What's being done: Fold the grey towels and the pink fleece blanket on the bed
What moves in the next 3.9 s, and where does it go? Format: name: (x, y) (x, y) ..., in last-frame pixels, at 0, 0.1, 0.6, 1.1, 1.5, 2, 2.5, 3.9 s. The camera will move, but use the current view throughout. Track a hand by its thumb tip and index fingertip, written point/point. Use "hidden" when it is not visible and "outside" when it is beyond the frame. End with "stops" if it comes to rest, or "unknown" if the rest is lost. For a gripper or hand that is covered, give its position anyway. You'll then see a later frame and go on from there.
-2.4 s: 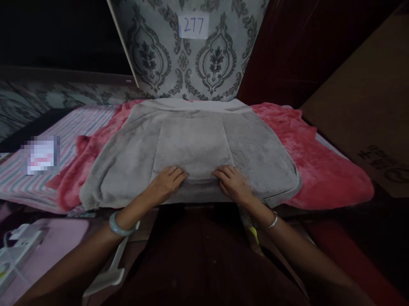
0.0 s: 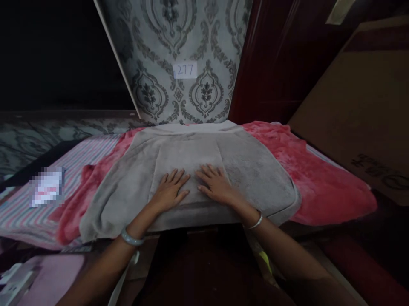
left hand: (188, 192)/(189, 176) (186, 191)/(187, 176) (182, 163)/(182, 154) (203, 152)/(204, 145) (211, 150)/(213, 144) (187, 161)/(189, 152) (158, 186)/(155, 174) unknown
right hand: (198, 188)/(195, 174) (195, 190)/(191, 175) (189, 191)/(183, 178) unknown

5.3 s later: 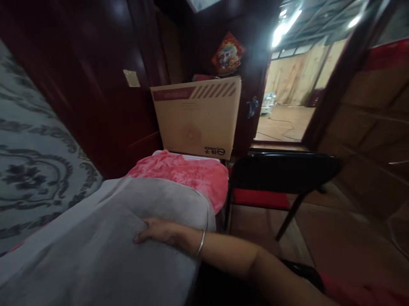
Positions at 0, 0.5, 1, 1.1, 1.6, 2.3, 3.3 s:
small grey towel: (96, 259) (239, 181) (297, 158) (299, 161) (297, 162) (300, 155) (285, 165)
right hand: (127, 244)/(126, 238) (272, 153)/(262, 147) (327, 145)/(319, 142) (326, 145)/(321, 138) (333, 141)/(325, 143) (311, 161)/(309, 142) (268, 190)/(255, 183)

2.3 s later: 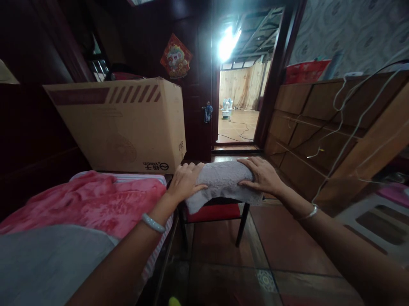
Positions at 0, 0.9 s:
small grey towel: (223, 181) (202, 201)
left hand: (207, 186)/(203, 166) outside/(83, 301)
right hand: (238, 183)/(237, 160) (183, 241)/(176, 226)

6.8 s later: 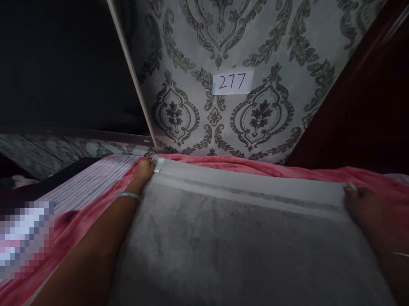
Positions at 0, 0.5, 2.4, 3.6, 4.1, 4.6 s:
large grey towel: (240, 242) (237, 239) (223, 271) (221, 271) (216, 275) (225, 290)
right hand: (348, 187)/(351, 191) (345, 187)/(352, 194) (340, 261)/(332, 233) unknown

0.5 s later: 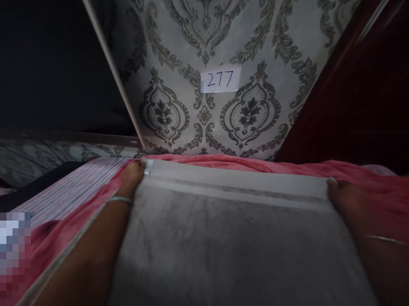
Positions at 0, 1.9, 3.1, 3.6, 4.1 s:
large grey towel: (230, 238) (216, 271) (214, 272) (209, 276) (218, 292)
right hand: (328, 180)/(334, 186) (324, 251)/(317, 225) outside unknown

